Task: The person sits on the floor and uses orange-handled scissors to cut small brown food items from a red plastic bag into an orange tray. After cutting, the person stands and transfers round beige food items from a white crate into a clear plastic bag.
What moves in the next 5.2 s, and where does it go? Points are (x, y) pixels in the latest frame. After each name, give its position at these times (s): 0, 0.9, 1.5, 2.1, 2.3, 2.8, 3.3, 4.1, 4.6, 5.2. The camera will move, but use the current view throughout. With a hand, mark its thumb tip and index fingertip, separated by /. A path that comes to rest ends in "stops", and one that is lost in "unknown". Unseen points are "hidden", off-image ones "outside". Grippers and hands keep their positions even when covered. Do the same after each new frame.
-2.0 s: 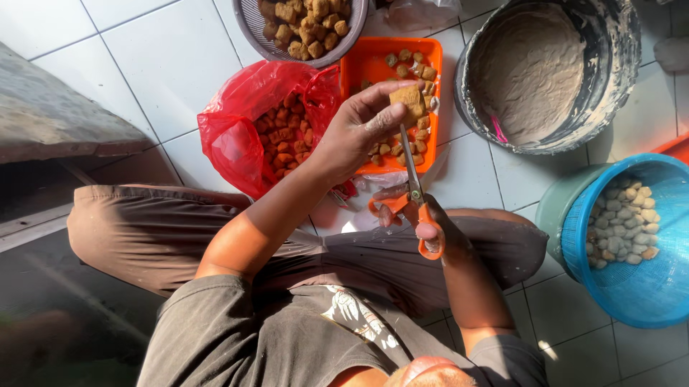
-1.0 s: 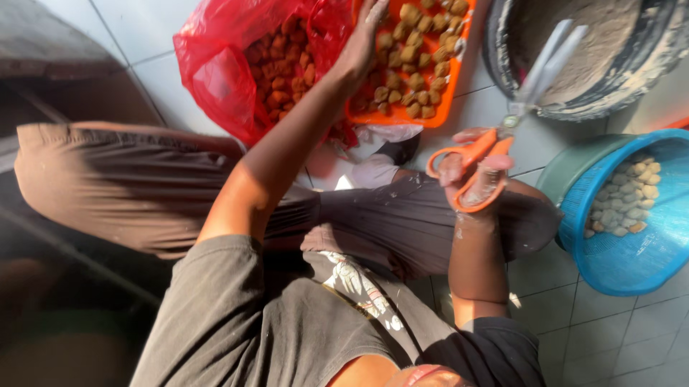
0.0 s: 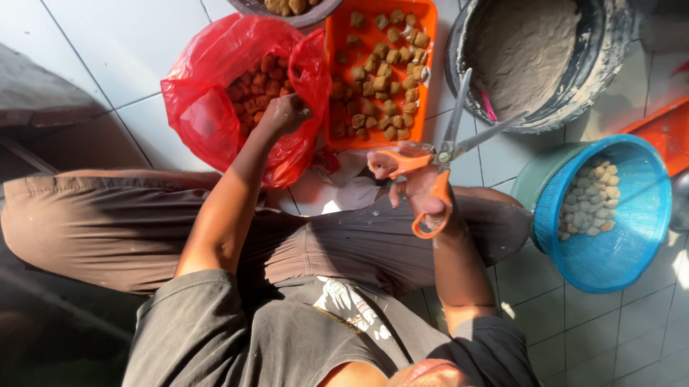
orange-handled scissors: (444, 157) (421, 170) (427, 168) (468, 152) (464, 148) (465, 144) (441, 143) (414, 184) (410, 186) (408, 189)
brown fried tofu piece: hidden (401, 63) (387, 62) hidden hidden hidden hidden hidden hidden hidden
brown fried tofu piece: hidden hidden hidden hidden hidden hidden (350, 83) (406, 118) (386, 91) (392, 129)
left hand: (311, 107)/(304, 107) (386, 71)/(400, 60) (386, 71)/(387, 59) (273, 129)/(264, 108) (282, 130)/(277, 111) (285, 128)/(281, 110) (347, 64)/(363, 52) (412, 132)/(415, 95) (396, 110)/(398, 68) (403, 151)/(408, 111)
right hand: (437, 206)/(403, 145) (453, 209)/(377, 186) (435, 184)/(394, 185) (465, 198)/(429, 177) (459, 192)/(426, 173) (455, 184)/(430, 165) (449, 192)/(411, 172) (443, 220)/(377, 199) (438, 219)/(381, 201) (429, 222)/(374, 208)

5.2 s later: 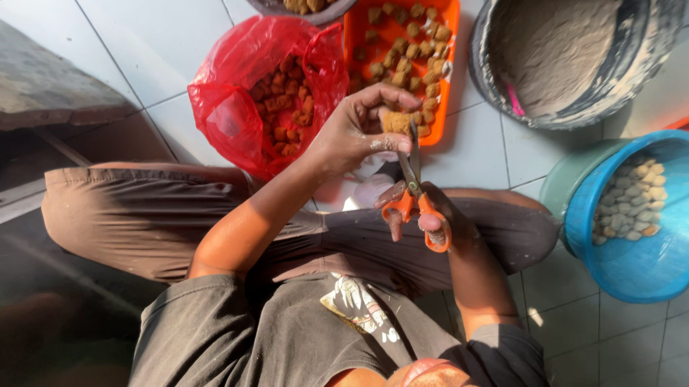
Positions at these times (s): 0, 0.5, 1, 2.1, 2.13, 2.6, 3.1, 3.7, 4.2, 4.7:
orange-handled scissors: (413, 186) (406, 181) (453, 153) (426, 142) (426, 142) (428, 143) (410, 176) (442, 141) (442, 137) (433, 145)
brown fried tofu piece: (397, 124) (383, 118) hidden hidden hidden hidden hidden hidden hidden hidden
brown fried tofu piece: hidden hidden hidden hidden hidden (326, 69) (392, 85) hidden hidden hidden
left hand: (409, 146)/(414, 105) (392, 142)/(399, 97) (312, 66)/(300, 62) (304, 146)/(296, 134) (304, 146)/(296, 135) (337, 54)/(328, 74) (387, 66)/(385, 99) (370, 67)/(357, 60) (316, 103)/(307, 83) (315, 42)/(317, 44)
right hand: (433, 221)/(380, 205) (409, 201)/(385, 207) (439, 174)/(416, 183) (415, 169)/(412, 176) (415, 169)/(414, 176) (418, 178)/(397, 173) (424, 212)/(381, 202) (437, 171)/(420, 174) (436, 167)/(421, 167) (440, 177)/(400, 174)

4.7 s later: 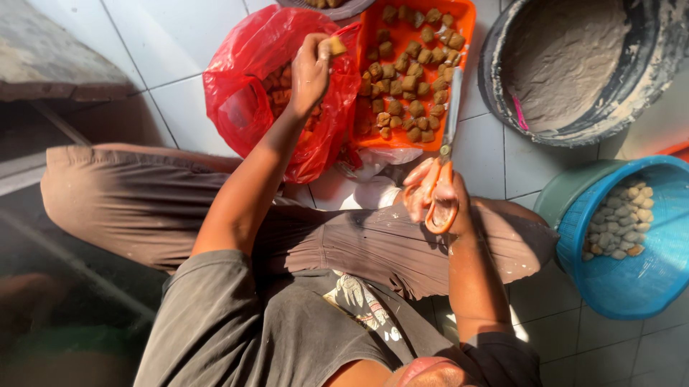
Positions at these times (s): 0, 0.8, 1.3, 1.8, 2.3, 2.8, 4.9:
orange-handled scissors: (445, 152) (429, 178) (469, 158) (458, 146) (456, 142) (450, 138) (447, 159)
brown fried tofu piece: (335, 45) (429, 120) hidden hidden hidden hidden hidden
left hand: (332, 38)/(334, 40) (424, 129)/(426, 118) (369, 75)/(356, 48) (320, 112)/(304, 95) (321, 135)/(311, 124) (332, 131)/(326, 126) unknown
right hand: (449, 184)/(408, 177) (432, 212)/(412, 205) (457, 197)/(430, 187) (451, 184)/(423, 176) (450, 180)/(421, 172) (437, 169)/(418, 166) (432, 195)/(410, 180)

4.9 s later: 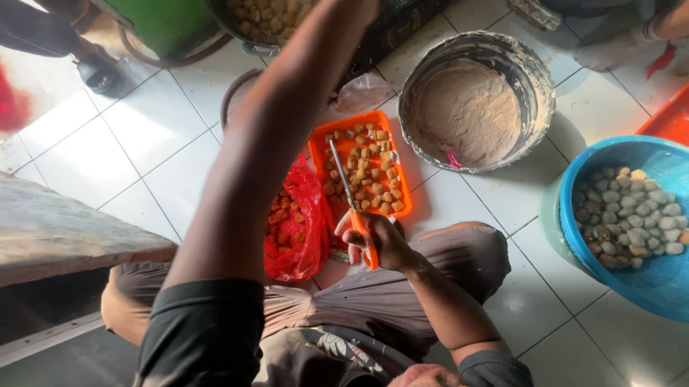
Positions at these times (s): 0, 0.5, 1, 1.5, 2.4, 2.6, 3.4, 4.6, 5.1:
orange-handled scissors: (352, 206) (470, 208) (460, 197) (365, 209) (368, 197) (365, 196) (368, 194) (356, 220) (358, 219)
brown fried tofu piece: hidden hidden hidden (333, 136) (323, 189) (293, 141) hidden hidden hidden
brown fried tofu piece: hidden hidden hidden hidden hidden hidden hidden (330, 160) (326, 177)
right hand: (345, 233)/(340, 234) (455, 241)/(425, 225) (453, 235)/(418, 215) (383, 239)/(344, 233) (373, 225)/(364, 231) (370, 223)/(361, 230) (373, 222)/(366, 227) (374, 243)/(341, 247) (355, 245)/(354, 249)

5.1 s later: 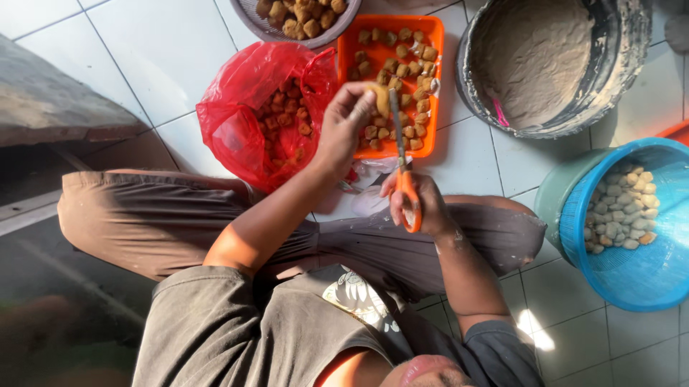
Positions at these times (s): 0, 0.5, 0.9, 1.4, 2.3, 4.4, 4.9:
orange-handled scissors: (404, 164) (421, 152) (414, 151) (406, 144) (412, 183) (427, 142) (428, 140)
left hand: (370, 96)/(374, 93) (272, 45)/(275, 45) (295, 135)/(282, 101) (302, 137)/(298, 118) (401, 136)/(415, 128) (351, 72)/(349, 66) (298, 45)/(291, 45)
right hand: (395, 195)/(387, 195) (415, 182)/(399, 181) (422, 162)/(396, 183) (400, 175)/(388, 175) (419, 214)/(386, 212) (417, 164)/(403, 175) (420, 161)/(403, 172)

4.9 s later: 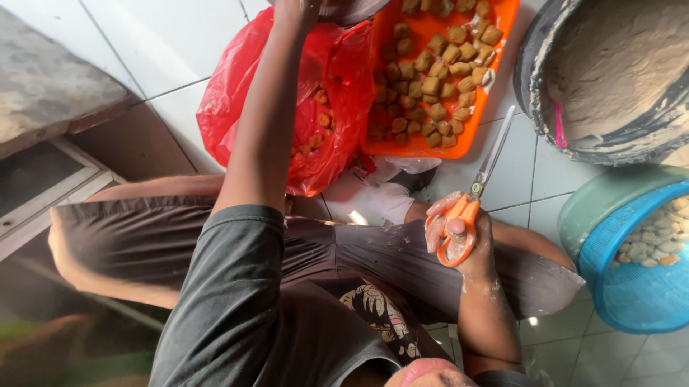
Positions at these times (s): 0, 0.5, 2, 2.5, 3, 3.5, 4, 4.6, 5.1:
orange-handled scissors: (476, 188) (472, 188) (468, 197) (455, 242) (465, 236) (501, 233) (498, 210) (486, 196) (444, 246)
brown fried tofu piece: hidden hidden hidden (466, 137) (429, 161) hidden hidden hidden hidden
right hand: (463, 222)/(438, 213) (460, 227)/(436, 215) (453, 232)/(435, 216) (484, 300)/(413, 250) (458, 291)/(424, 251) (483, 279)/(453, 247) (483, 255)/(454, 231) (472, 236)/(448, 221) (466, 311)/(403, 253)

